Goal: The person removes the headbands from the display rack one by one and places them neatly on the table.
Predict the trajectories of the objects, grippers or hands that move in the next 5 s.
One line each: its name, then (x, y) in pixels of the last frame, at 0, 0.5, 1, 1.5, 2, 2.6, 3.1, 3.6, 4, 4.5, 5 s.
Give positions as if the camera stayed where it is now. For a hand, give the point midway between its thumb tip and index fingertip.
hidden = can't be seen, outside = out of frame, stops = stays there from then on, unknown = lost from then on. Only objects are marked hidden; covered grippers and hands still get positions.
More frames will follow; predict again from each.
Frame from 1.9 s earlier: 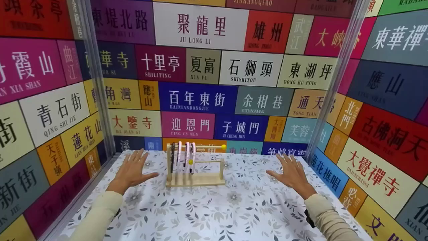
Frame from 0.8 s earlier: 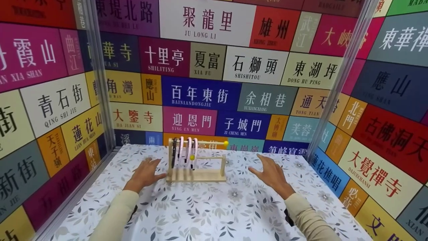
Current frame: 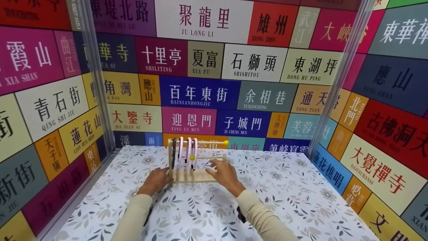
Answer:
pink headband with black tips: (195, 153) (195, 153) (195, 153) (195, 151) (196, 151) (199, 148) (206, 146) (212, 145) (215, 141) (222, 137) (232, 138)
right hand: (212, 162) (201, 162) (198, 161) (199, 161) (200, 160) (205, 156) (212, 153) (220, 151) (222, 149) (230, 145) (241, 144)

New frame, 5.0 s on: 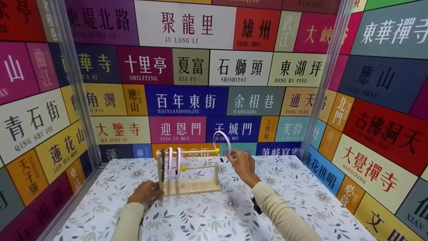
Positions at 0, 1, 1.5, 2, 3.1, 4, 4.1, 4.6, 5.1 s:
pink headband with black tips: (223, 146) (229, 169) (231, 173) (230, 179) stops
right hand: (232, 152) (242, 172) (243, 177) (245, 179) (241, 167) (214, 165) (210, 165) (194, 167) (180, 168)

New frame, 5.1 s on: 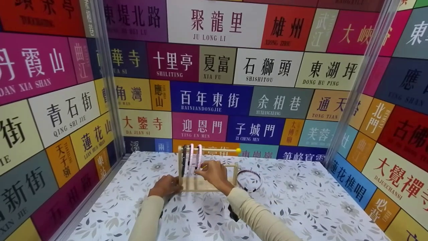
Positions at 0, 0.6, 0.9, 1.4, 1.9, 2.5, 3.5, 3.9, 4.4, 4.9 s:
pink headband with black tips: (199, 157) (199, 157) (202, 154) (210, 152) (217, 147) (233, 143) (265, 157) (276, 173) (275, 185) (276, 186)
right hand: (201, 166) (203, 165) (206, 161) (214, 157) (224, 153) (241, 148) (280, 160) (290, 176) (291, 184) (293, 186)

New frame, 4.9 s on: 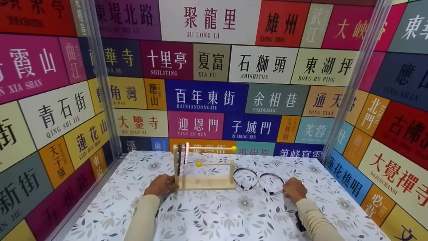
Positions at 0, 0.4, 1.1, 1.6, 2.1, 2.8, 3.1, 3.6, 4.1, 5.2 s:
pink toothed headband: (187, 156) (187, 156) (187, 156) (187, 156) (187, 156) (187, 156) (187, 155) (190, 148) (201, 143) (231, 142)
right hand: (289, 183) (289, 178) (266, 161) (244, 155) (214, 153) (188, 162) (191, 162) (197, 155) (208, 151) (240, 148)

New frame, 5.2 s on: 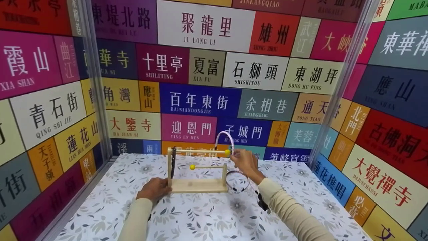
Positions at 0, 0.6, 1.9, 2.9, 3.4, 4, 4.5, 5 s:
pink toothed headband: (225, 145) (240, 152) (238, 208) (235, 204) stops
right hand: (233, 151) (250, 158) (257, 199) (252, 191) (238, 174) (202, 165) (179, 162) (177, 161)

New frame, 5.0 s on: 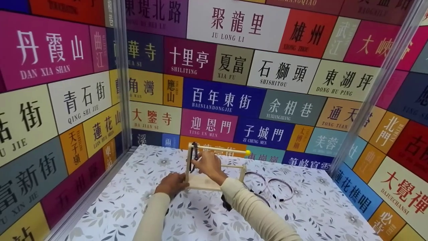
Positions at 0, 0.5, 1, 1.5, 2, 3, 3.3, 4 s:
black toothed headband: (194, 157) (199, 151) (211, 146) (229, 144) (245, 146) (268, 157) (279, 175) (288, 212)
right hand: (198, 157) (204, 154) (217, 150) (235, 150) (252, 151) (283, 160) (294, 169) (307, 207)

